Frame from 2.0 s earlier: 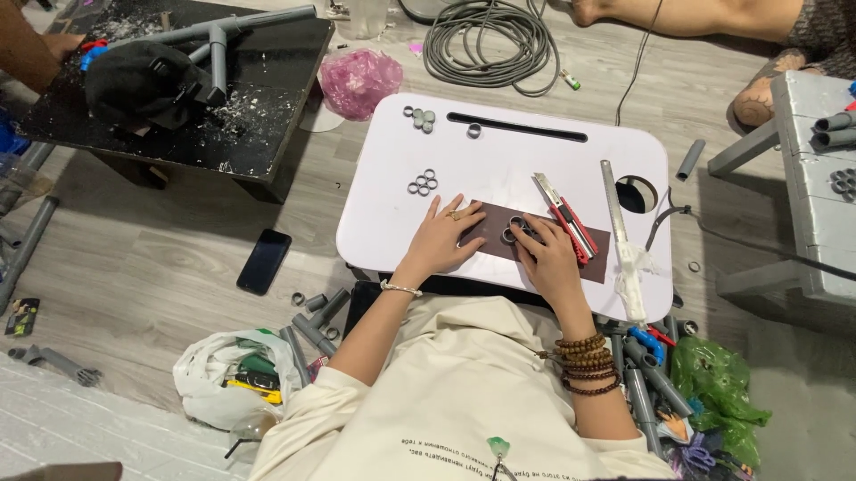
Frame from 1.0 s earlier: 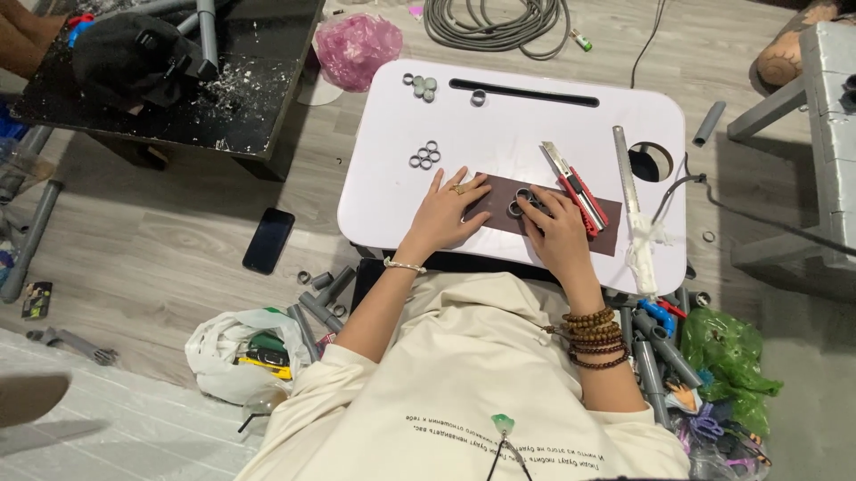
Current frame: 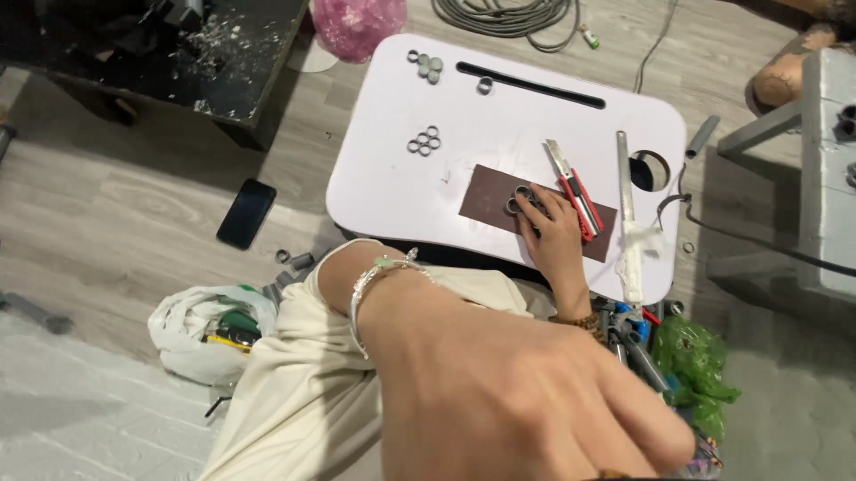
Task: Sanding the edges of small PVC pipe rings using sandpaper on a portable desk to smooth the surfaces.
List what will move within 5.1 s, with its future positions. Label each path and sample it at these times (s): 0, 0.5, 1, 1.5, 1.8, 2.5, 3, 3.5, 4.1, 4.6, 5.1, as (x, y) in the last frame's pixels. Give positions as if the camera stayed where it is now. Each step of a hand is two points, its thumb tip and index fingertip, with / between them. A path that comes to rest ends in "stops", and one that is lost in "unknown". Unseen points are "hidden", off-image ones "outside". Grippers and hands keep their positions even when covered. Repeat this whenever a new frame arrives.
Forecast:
cluster of gray PVC pipe rings: (524, 202) (529, 215) (524, 211) (522, 224) (521, 216) (523, 211) (524, 212) (515, 221) (508, 222) (512, 230) (520, 212)
left hand: (585, 366)/(669, 396) (510, 258)/(554, 255) (446, 305)/(473, 283) (489, 246)/(484, 222) (499, 233)/(499, 197) (497, 230)/(494, 194) (495, 229)/(491, 193) (492, 234)/(490, 199) (492, 244)/(485, 201) (489, 248)/(486, 200) (490, 240)/(485, 194)
right hand: (520, 217)/(513, 197) (526, 226)/(520, 206) (519, 224)/(513, 203) (521, 228)/(514, 208) (520, 226)/(512, 208) (523, 236)/(506, 203) (524, 229)/(512, 211) (514, 215)/(508, 204) (512, 238)/(502, 215) (511, 245)/(503, 222) (514, 233)/(504, 209)

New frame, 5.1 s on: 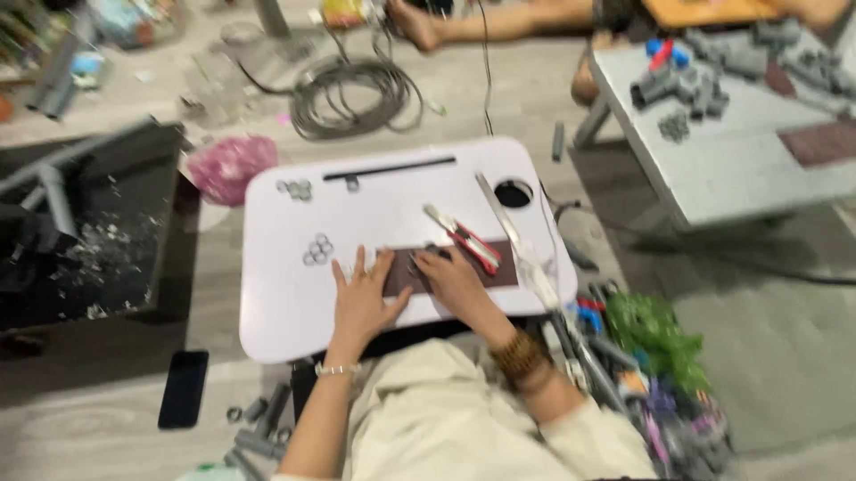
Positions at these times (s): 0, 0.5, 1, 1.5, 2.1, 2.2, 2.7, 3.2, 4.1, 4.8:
right hand: (432, 281)/(413, 264) (427, 276)/(410, 259) (424, 283)/(409, 268) (429, 287)/(410, 270) (434, 280)/(414, 262) (430, 275)/(412, 258) (438, 280)/(418, 262) (429, 286)/(410, 271) (436, 277)/(418, 260) (431, 275)/(434, 262)

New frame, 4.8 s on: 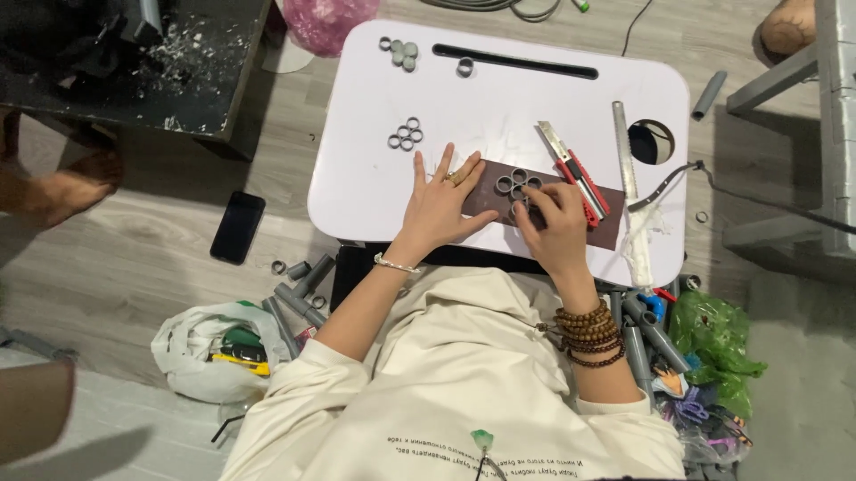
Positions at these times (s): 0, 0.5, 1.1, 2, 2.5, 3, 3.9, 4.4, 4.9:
right hand: (514, 202)/(522, 189) (504, 209)/(517, 188) (502, 216)/(514, 188) (498, 216)/(503, 189) (492, 209)/(498, 181) (490, 216)/(500, 185) (500, 211)/(505, 183) stops

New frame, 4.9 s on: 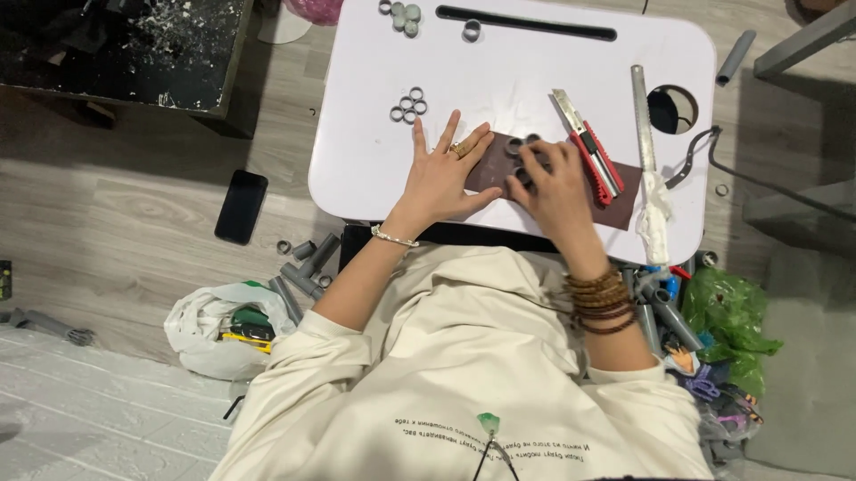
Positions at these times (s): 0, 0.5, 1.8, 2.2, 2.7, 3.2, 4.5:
cluster of gray PVC pipe rings: (527, 158) (525, 169) (527, 163) (526, 171) (525, 173) (525, 175) (531, 179)
right hand: (509, 182)/(518, 154) (509, 190)/(515, 160) (530, 149)/(544, 131) (514, 189)/(514, 156) (514, 192)/(512, 161) (513, 193)/(512, 165) (518, 195)/(517, 169)

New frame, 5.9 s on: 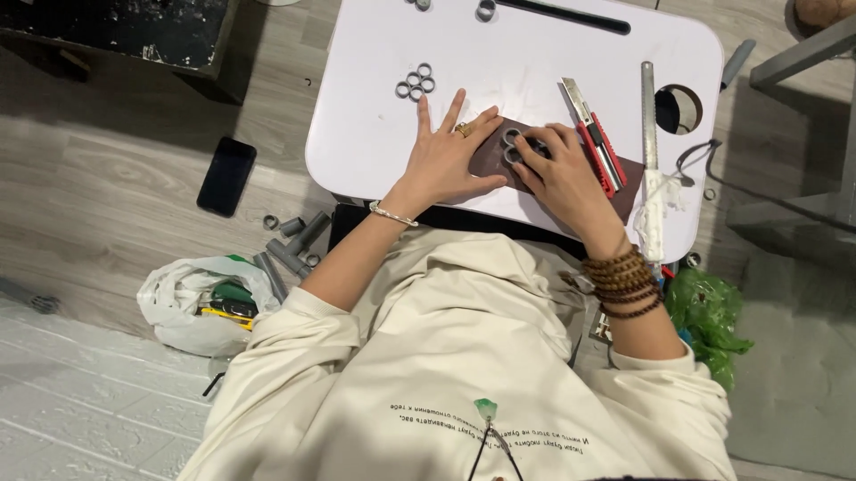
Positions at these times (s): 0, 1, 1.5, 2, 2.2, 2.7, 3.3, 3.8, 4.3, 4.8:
cluster of gray PVC pipe rings: (524, 147) (519, 151) (530, 163) (519, 147) (532, 155) (513, 143) (522, 155) (518, 150) (515, 150) (511, 152)
right hand: (518, 168)/(517, 144) (514, 173)/(511, 150) (523, 182)/(519, 159) (515, 168)/(512, 146) (523, 174)/(520, 151) (508, 162)/(504, 136) (513, 176)/(509, 151) (509, 171)/(507, 147) (505, 170)/(504, 147) (501, 171)/(501, 147)

